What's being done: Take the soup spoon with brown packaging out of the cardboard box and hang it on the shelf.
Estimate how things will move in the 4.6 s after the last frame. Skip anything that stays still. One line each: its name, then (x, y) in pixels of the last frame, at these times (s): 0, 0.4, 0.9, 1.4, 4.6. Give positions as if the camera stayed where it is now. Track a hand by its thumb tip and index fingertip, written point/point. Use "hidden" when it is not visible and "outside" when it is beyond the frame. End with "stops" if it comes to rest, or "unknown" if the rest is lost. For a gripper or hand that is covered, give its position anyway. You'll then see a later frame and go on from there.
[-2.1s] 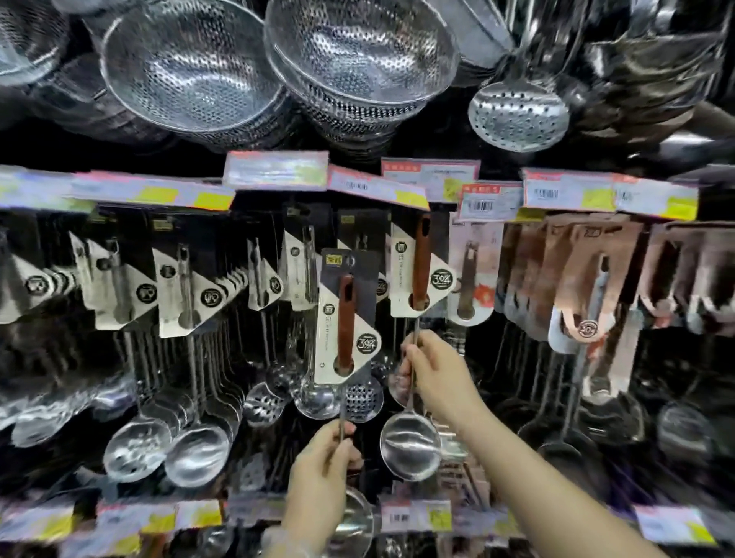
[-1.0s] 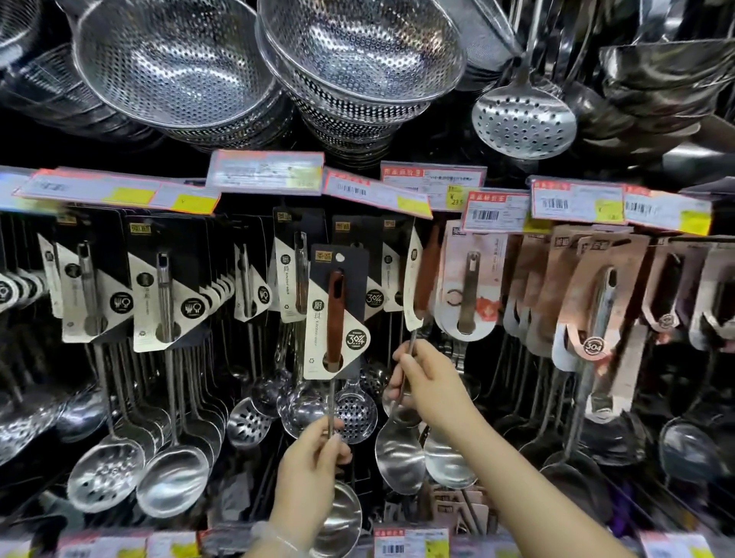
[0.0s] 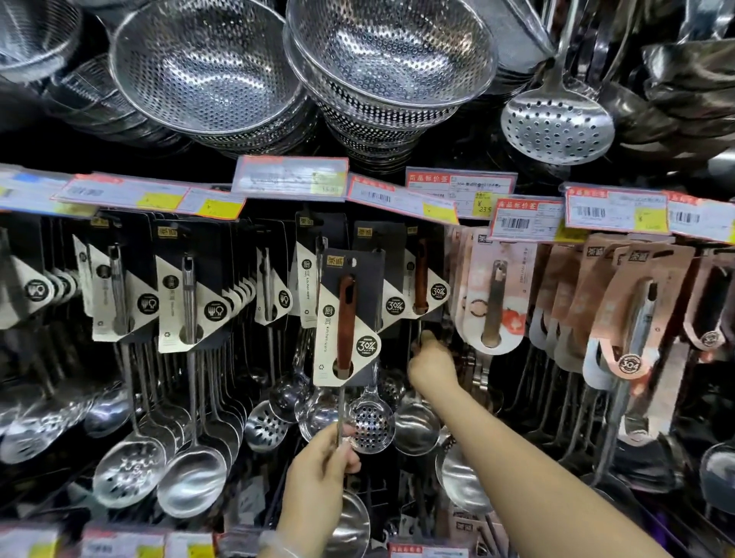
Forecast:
steel soup spoon with brown handle on a card: (342, 397) (334, 406) (347, 407) (428, 407) (422, 329)
left hand: (347, 445)/(362, 433) (338, 460)/(352, 444) (353, 458)/(366, 445) (429, 459)/(445, 444) outside/(577, 516)
right hand: (420, 360)/(415, 345) (423, 346)/(413, 338) (410, 355)/(413, 352) (428, 380)/(442, 363) outside/(638, 529)

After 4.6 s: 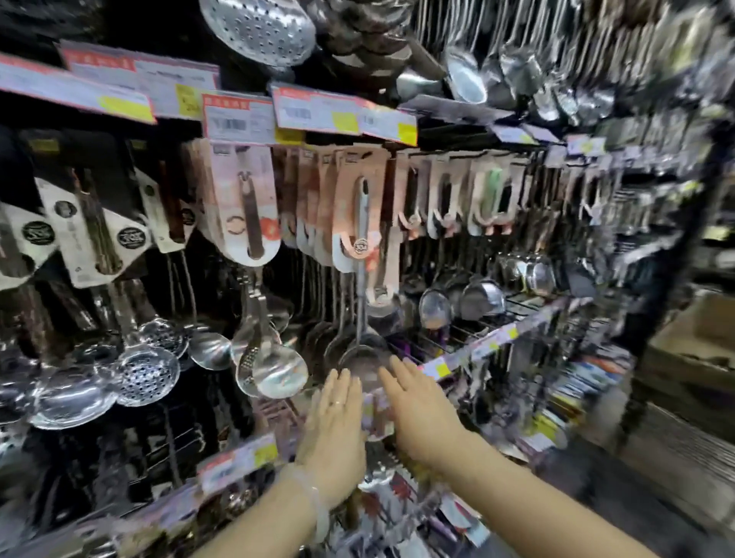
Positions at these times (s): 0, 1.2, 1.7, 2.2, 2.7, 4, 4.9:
steel soup spoon with brown handle on a card: hidden hidden hidden (734, 351) (714, 379) (714, 368) outside
steel soup spoon with brown handle on a card: hidden (705, 377) (705, 377) (705, 377) (705, 377) (694, 350) (701, 340)
left hand: (353, 417)/(346, 367) outside (732, 355)/(729, 338) (716, 344)/(710, 332) (700, 365)/(695, 362) (697, 349)/(706, 344) (700, 338)/(709, 335)
right hand: (391, 411)/(381, 357) outside outside outside/(734, 352) (703, 376)/(702, 382) (721, 365)/(724, 366) (734, 351)/(731, 346)

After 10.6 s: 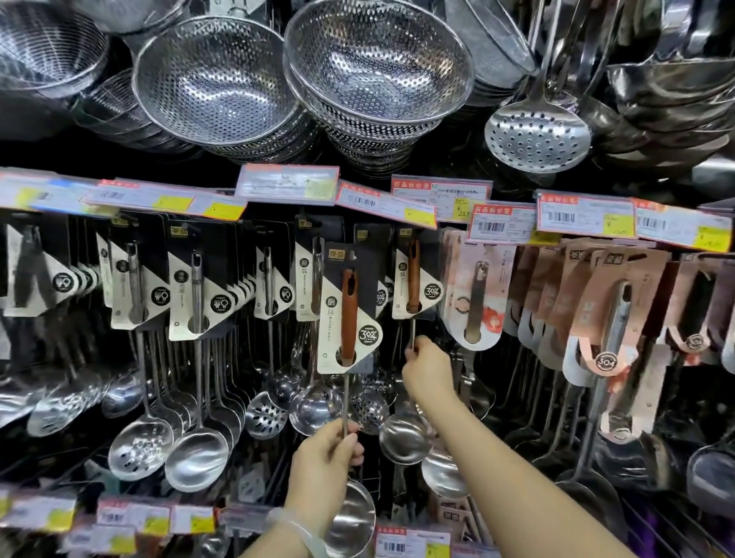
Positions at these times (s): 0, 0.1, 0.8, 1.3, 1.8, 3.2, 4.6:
steel soup spoon with brown handle on a card: (347, 384) (344, 384) (403, 403) (425, 375) (422, 358) (417, 366) (417, 346)
left hand: (351, 436)/(362, 433) (349, 437)/(362, 435) (400, 460)/(418, 451) (429, 426)/(448, 426) (422, 410)/(437, 411) (420, 417)/(440, 403) (420, 391)/(432, 400)
right hand: (412, 355)/(408, 356) (414, 361)/(406, 353) (386, 390)/(432, 340) (414, 349)/(453, 300) (414, 330)/(447, 286) (407, 343)/(444, 295) (407, 325)/(448, 282)

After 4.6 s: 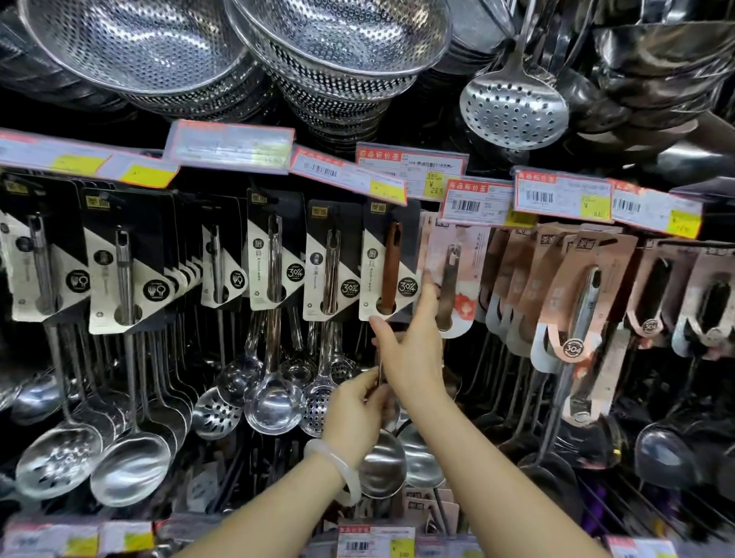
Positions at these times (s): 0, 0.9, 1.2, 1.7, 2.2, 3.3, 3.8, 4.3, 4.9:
left hand: (386, 383)/(399, 393) (374, 387)/(368, 340) (414, 449)/(399, 386) outside outside outside unknown
right hand: (373, 313)/(418, 267) (385, 384)/(384, 323) (427, 458)/(419, 395) outside outside outside unknown

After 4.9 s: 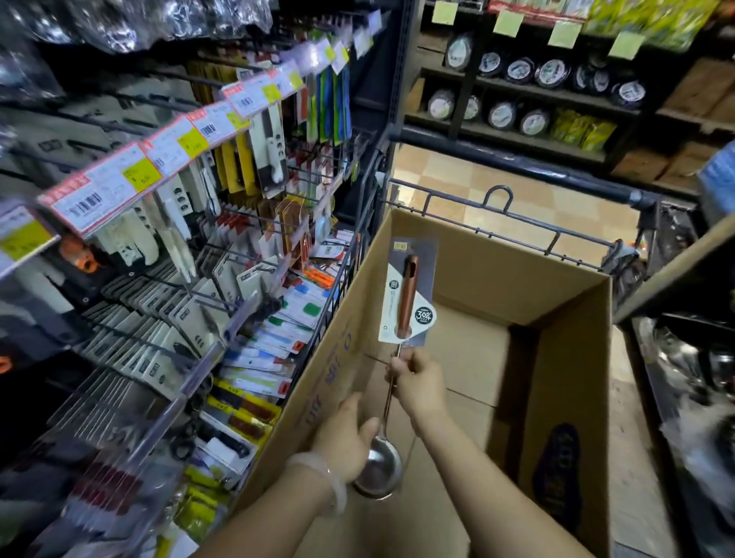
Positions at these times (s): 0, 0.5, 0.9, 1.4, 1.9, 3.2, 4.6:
steel soup spoon with brown handle on a card: (399, 354) (313, 352) hidden hidden hidden hidden hidden
left hand: (375, 416)/(362, 386) (322, 415)/(340, 401) unknown
right hand: (392, 364)/(397, 368) (311, 327)/(337, 279) unknown

